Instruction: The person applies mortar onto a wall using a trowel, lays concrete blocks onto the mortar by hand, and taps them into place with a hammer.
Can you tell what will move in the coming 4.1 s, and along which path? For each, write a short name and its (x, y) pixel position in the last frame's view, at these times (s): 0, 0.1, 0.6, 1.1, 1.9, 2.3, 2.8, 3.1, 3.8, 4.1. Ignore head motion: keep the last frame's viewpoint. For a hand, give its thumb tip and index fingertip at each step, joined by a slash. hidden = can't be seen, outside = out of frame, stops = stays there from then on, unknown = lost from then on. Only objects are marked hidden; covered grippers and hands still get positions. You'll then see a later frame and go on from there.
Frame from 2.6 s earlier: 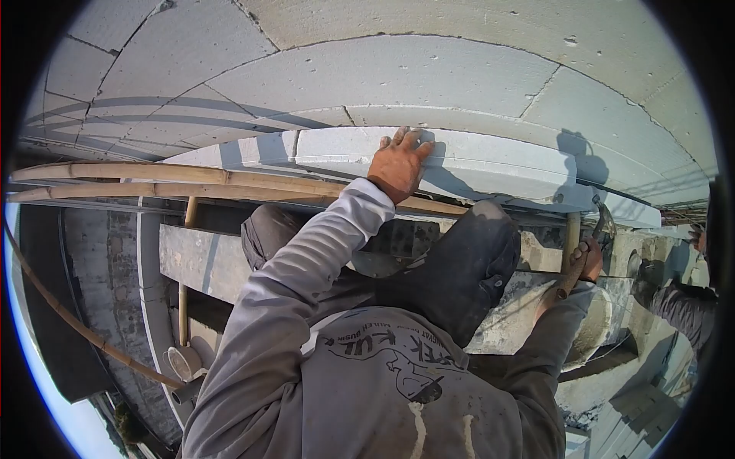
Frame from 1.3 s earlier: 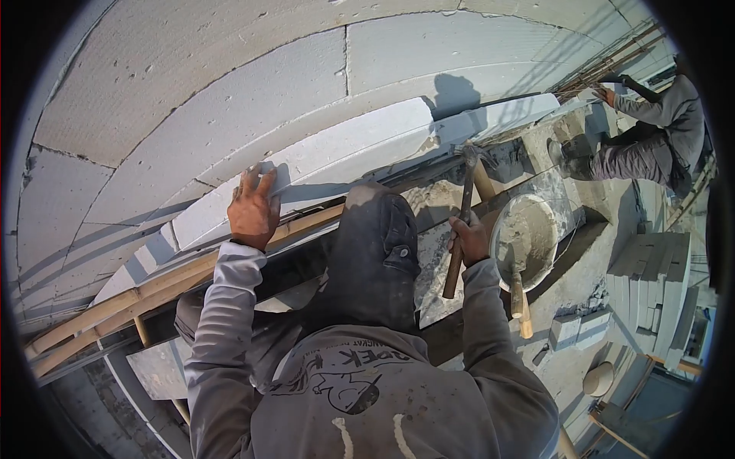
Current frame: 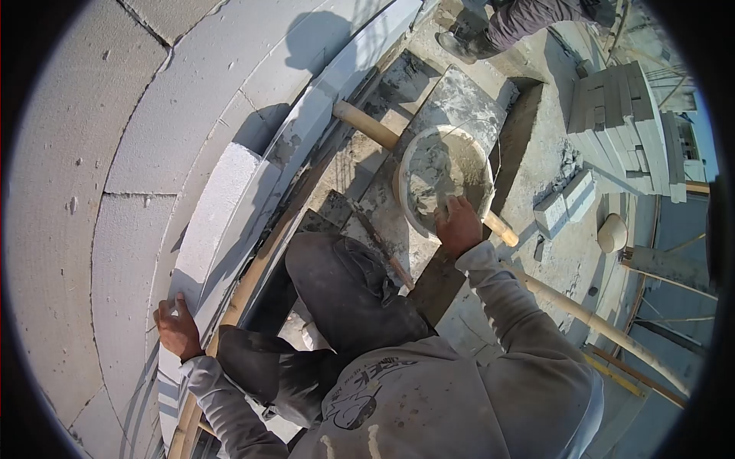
mortar trowel with wooden handle: (450, 197) (456, 213) (476, 213) (454, 201) (438, 220) (458, 223) (479, 204) (416, 162) (338, 62) (338, 57)
left hand: (179, 297)/(170, 304) (175, 295)/(166, 301) (124, 264)/(114, 246) (103, 234)/(100, 221) (114, 250)/(112, 241) (115, 246)/(112, 239) unknown
right hand: (440, 212)/(447, 204) (455, 208)/(466, 202) (483, 230)/(486, 216) (458, 222)/(462, 206) (434, 212)/(432, 220) (447, 240)/(450, 236) (472, 230)/(476, 226) (412, 178)/(418, 174) (329, 79)/(329, 84) (329, 68)/(327, 71)

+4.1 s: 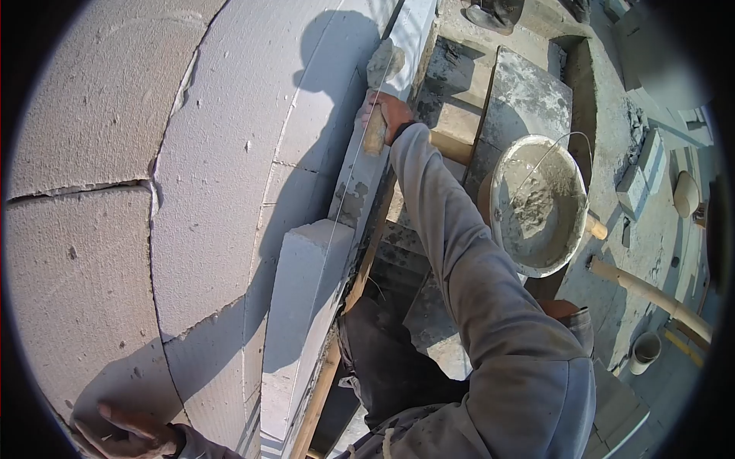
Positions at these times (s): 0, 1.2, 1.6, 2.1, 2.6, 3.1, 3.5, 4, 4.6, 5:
mortar trowel with wooden handle: (380, 87) (406, 59) (397, 89) (397, 162) (404, 202) (409, 130) (389, 200) (398, 138) (387, 208) (401, 204)
left hand: (95, 403)/(75, 412) (103, 406)/(88, 416) (98, 403)/(90, 415) (102, 400)/(96, 403) (103, 403)/(92, 412) (101, 403)/(88, 410) (101, 400)/(94, 403) stops
right hand: (371, 97)/(370, 100) (421, 78)/(426, 72) (411, 95)/(416, 96) (398, 181)/(408, 174) (421, 229)/(425, 218) (407, 142)/(409, 146) (397, 223)/(403, 214) (399, 154)/(406, 154) (401, 236)/(408, 223) (412, 244)/(420, 223)

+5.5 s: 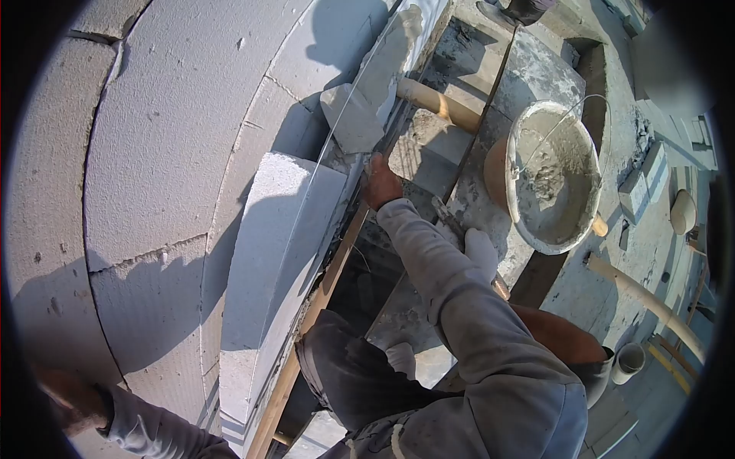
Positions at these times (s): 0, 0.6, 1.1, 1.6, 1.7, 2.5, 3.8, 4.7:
mortar trowel with wooden handle: (361, 138) (399, 201) (397, 144) (400, 117) (408, 93) (449, 6) (451, 9) (449, 41)
right hand: (363, 180)/(373, 161) (394, 245)/(403, 229) (414, 171)/(430, 174) (423, 140)/(434, 131) (430, 112)/(443, 105) (449, 13)/(466, 15) (455, 13)/(470, 31) (447, 46)/(445, 59)

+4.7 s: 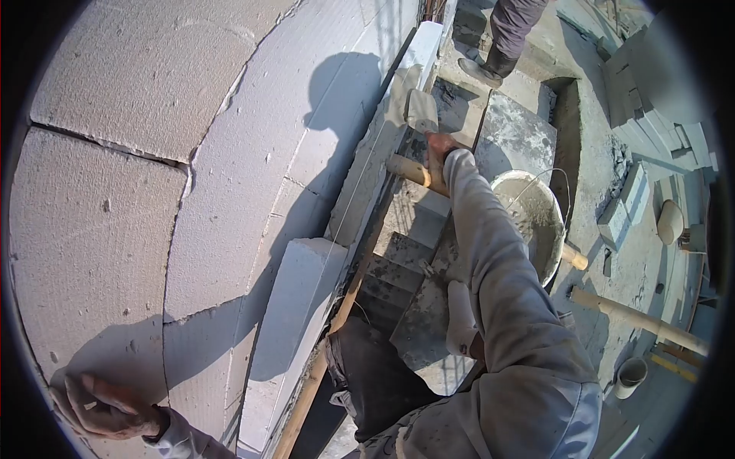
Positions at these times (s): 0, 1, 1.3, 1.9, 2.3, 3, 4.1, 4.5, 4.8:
mortar trowel with wooden handle: (427, 126) (424, 301) (589, 283) (506, 237) (525, 252) (543, 281) (369, 264) (407, 268) (364, 269)
left hand: (78, 379)/(63, 374) (94, 394)/(83, 390) (90, 385)/(80, 382) (86, 370)/(75, 366) (87, 375)/(75, 369) (87, 376)/(77, 371) (89, 381)/(79, 372) stops
right hand: (426, 132)/(425, 143) (429, 333)/(442, 322) (599, 318)/(609, 302) (518, 251)/(520, 244) (548, 271)/(553, 257) (555, 314)/(552, 308) (395, 303)/(391, 288) (417, 309)/(422, 291) (376, 315)/(379, 291)

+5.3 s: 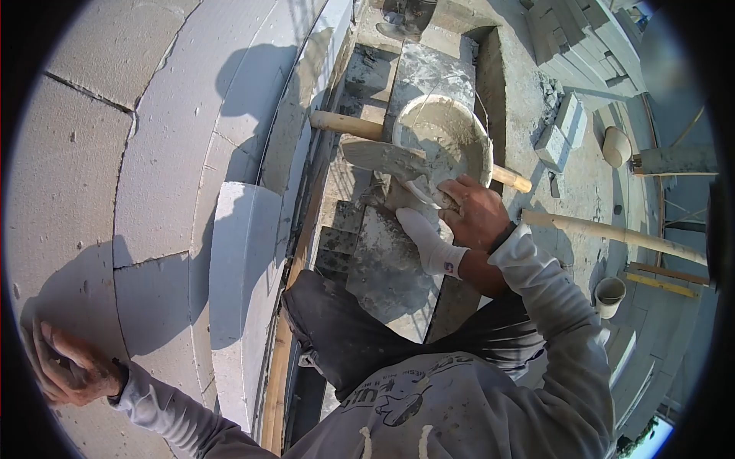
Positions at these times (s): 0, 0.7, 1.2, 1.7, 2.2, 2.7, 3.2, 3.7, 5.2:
mortar trowel with wooden handle: (404, 170) (427, 139) (460, 167) (467, 174) (425, 98) (319, 39) (316, 56) (315, 60) (399, 171)
right hand: (449, 215)/(445, 189) (442, 151)/(444, 149) (476, 178)/(480, 175) (474, 204)/(478, 197) (445, 128)/(445, 128) (313, 42)/(312, 47) (310, 55)/(305, 63) (307, 65)/(303, 73) (398, 202)/(404, 206)

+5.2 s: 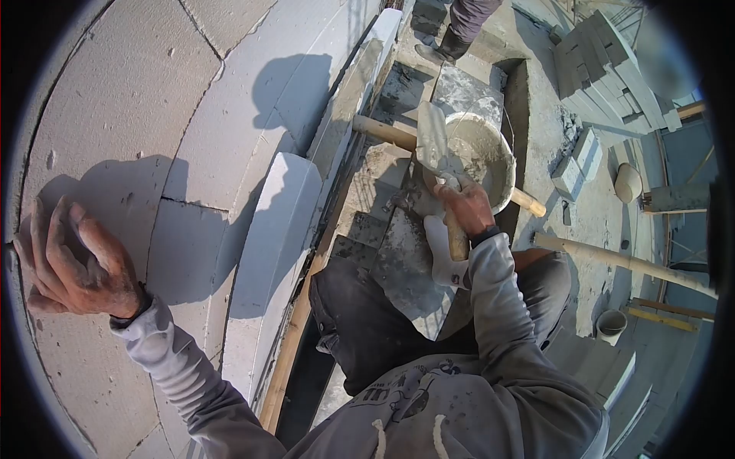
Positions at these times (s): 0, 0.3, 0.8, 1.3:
mortar trowel with wooden handle: (441, 166) (476, 186) (461, 186) (461, 186)
right hand: (441, 188)/(443, 196) (478, 181)/(486, 186) (422, 228)/(426, 225) (425, 235)/(431, 223)

